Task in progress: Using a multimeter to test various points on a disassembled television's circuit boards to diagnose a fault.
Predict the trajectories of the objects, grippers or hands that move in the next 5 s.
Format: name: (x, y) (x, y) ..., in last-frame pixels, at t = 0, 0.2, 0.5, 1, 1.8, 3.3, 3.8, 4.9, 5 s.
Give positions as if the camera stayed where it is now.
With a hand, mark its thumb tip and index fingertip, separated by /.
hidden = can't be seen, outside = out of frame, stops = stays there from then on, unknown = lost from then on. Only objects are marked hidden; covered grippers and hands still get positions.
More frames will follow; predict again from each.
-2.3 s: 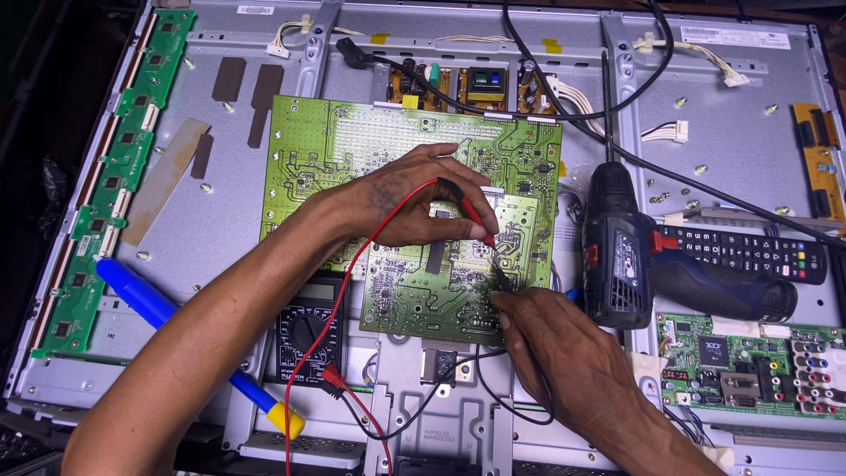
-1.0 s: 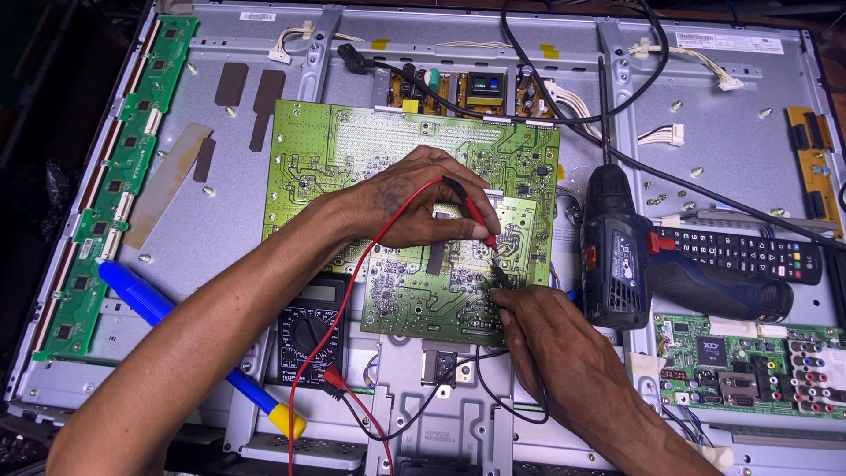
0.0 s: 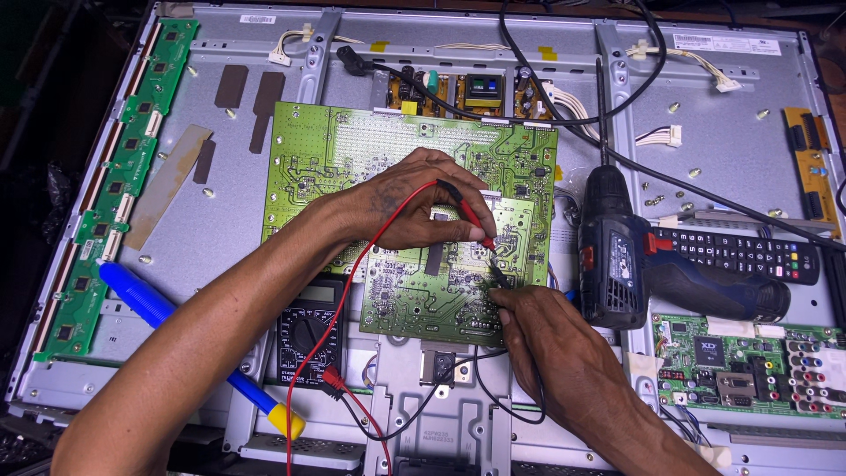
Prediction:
left hand: (487, 238)/(491, 237) (487, 239)/(492, 237) (485, 239)/(492, 238) (480, 244)/(489, 230) (480, 245)/(492, 226) (484, 248)/(492, 246) (477, 245)/(492, 197) (488, 241)/(494, 236) (487, 245)/(495, 220)
right hand: (506, 319)/(493, 294) (509, 320)/(497, 296) (510, 319)/(498, 296) (516, 309)/(503, 289) (525, 297)/(505, 285) (524, 300)/(504, 283) (523, 307)/(506, 292) (506, 324)/(494, 301) (502, 325)/(491, 302)

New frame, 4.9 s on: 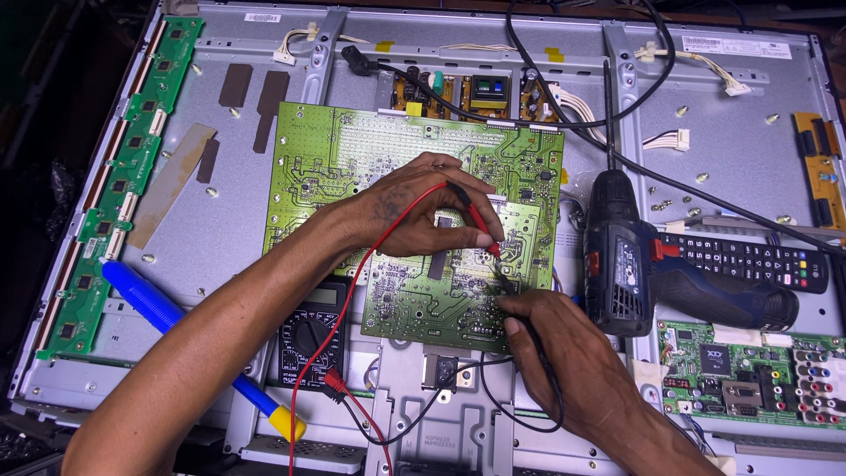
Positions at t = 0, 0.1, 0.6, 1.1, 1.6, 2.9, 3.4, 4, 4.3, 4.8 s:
left hand: (494, 245)/(499, 240) (493, 249)/(501, 224) (492, 250)/(503, 214) (495, 249)/(500, 239) (495, 250)/(499, 244) (487, 245)/(497, 228) (488, 247)/(501, 206) (485, 246)/(501, 202) (484, 249)/(498, 201) (487, 249)/(498, 212)

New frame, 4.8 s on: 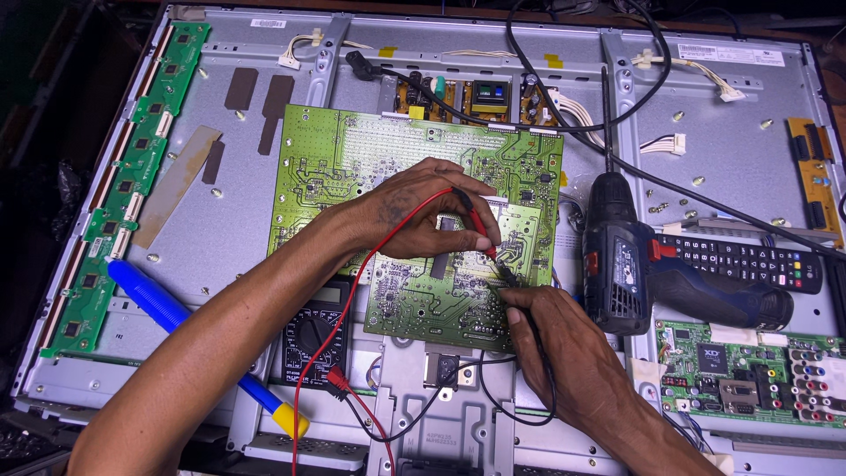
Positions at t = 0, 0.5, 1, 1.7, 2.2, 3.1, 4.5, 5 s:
red multimeter probe: (478, 225) (479, 225) (481, 220) (483, 224) (476, 225) (387, 189) (342, 225) (360, 220)
black multimeter probe: (513, 283) (514, 283) (508, 288) (509, 288) (515, 284) (514, 259) (480, 241) (595, 234)
small green and orange circuit board with heatsink: (452, 278) (452, 278) (452, 278) (452, 278) (452, 278) (449, 270) (427, 248) (492, 222)
left hand: (488, 248)/(499, 211) (490, 247)/(503, 215) (491, 242)/(498, 243) (498, 246)/(501, 241) (490, 249)/(498, 245) (407, 194)/(420, 190) (352, 232)/(367, 216) (365, 232)/(384, 208)
right hand: (513, 320)/(503, 301) (514, 320)/(503, 301) (509, 325)/(499, 304) (511, 325)/(500, 304) (520, 318)/(508, 300) (475, 341)/(504, 262) (477, 345)/(475, 257) (609, 239)/(512, 211)

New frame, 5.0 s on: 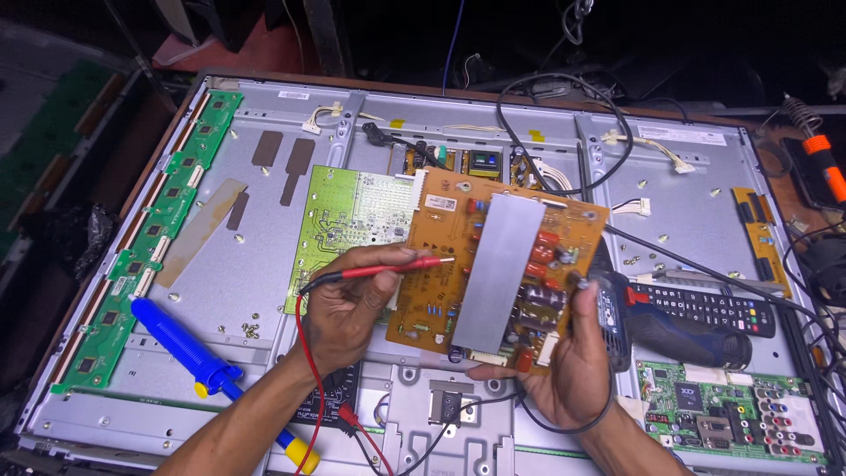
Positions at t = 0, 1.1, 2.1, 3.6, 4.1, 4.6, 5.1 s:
red multimeter probe: (390, 267) (402, 308) (398, 254) (389, 254) (392, 262) (389, 280) (364, 247)
black multimeter probe: (579, 283) hidden hidden hidden (578, 313) (604, 274) (549, 273)
small green and orange circuit board with heatsink: (496, 271) (477, 316) (467, 287) (468, 304) (462, 318) (474, 311) (461, 313)
left hand: (394, 277)/(409, 258) (411, 315)/(430, 302) (398, 260)/(418, 246) (388, 252)/(416, 250) (390, 258)/(420, 266) (394, 275)/(415, 286) (394, 260)/(405, 266)
right hand: (591, 287)/(509, 263) (535, 282)/(469, 311) (531, 311)/(503, 276) (588, 375)/(529, 324) (547, 342)/(559, 345) (550, 336)/(568, 310) (520, 282)/(529, 300)

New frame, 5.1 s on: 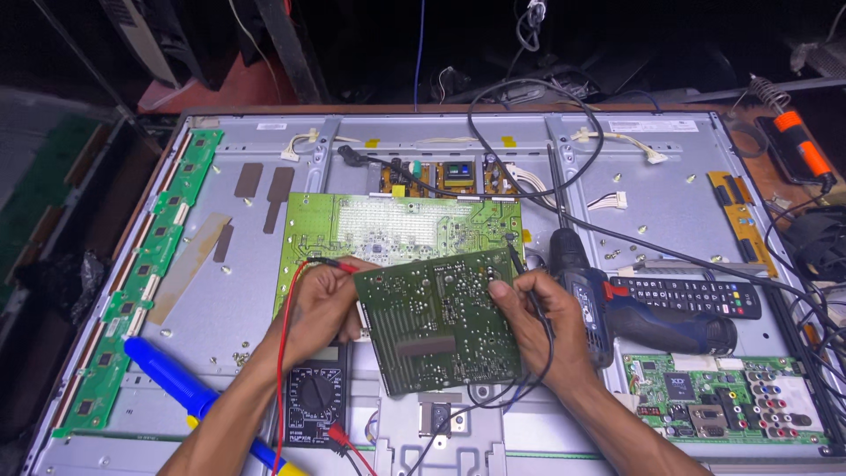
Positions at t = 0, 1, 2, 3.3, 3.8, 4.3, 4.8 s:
red multimeter probe: (340, 266) (403, 245) (391, 247) stops
black multimeter probe: (522, 274) (523, 255) (453, 302) (438, 297) stops
small green and orange circuit board with heatsink: (442, 321) (431, 318) (420, 323) stops
left hand: (369, 275)/(383, 280) (411, 249)/(428, 248) (394, 249)/(411, 249) (393, 249)/(409, 253) stops
right hand: (495, 285)/(506, 303) (468, 306)/(499, 256) (462, 322)/(451, 299) (451, 323)/(439, 295) stops

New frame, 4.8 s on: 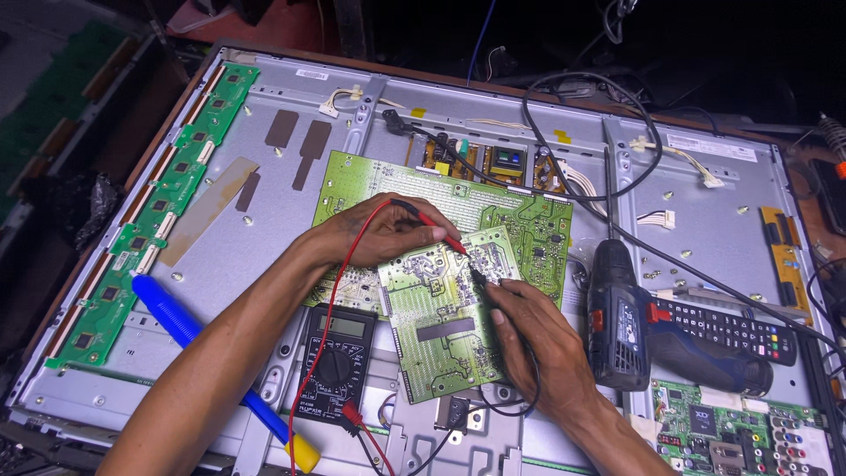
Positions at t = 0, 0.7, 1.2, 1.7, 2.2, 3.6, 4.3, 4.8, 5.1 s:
black multimeter probe: (485, 290) (488, 288) (492, 288) (514, 281) stops
right hand: (496, 320)/(491, 286) (501, 315)/(491, 287) (498, 315)/(493, 282) (520, 290)/(512, 268) stops

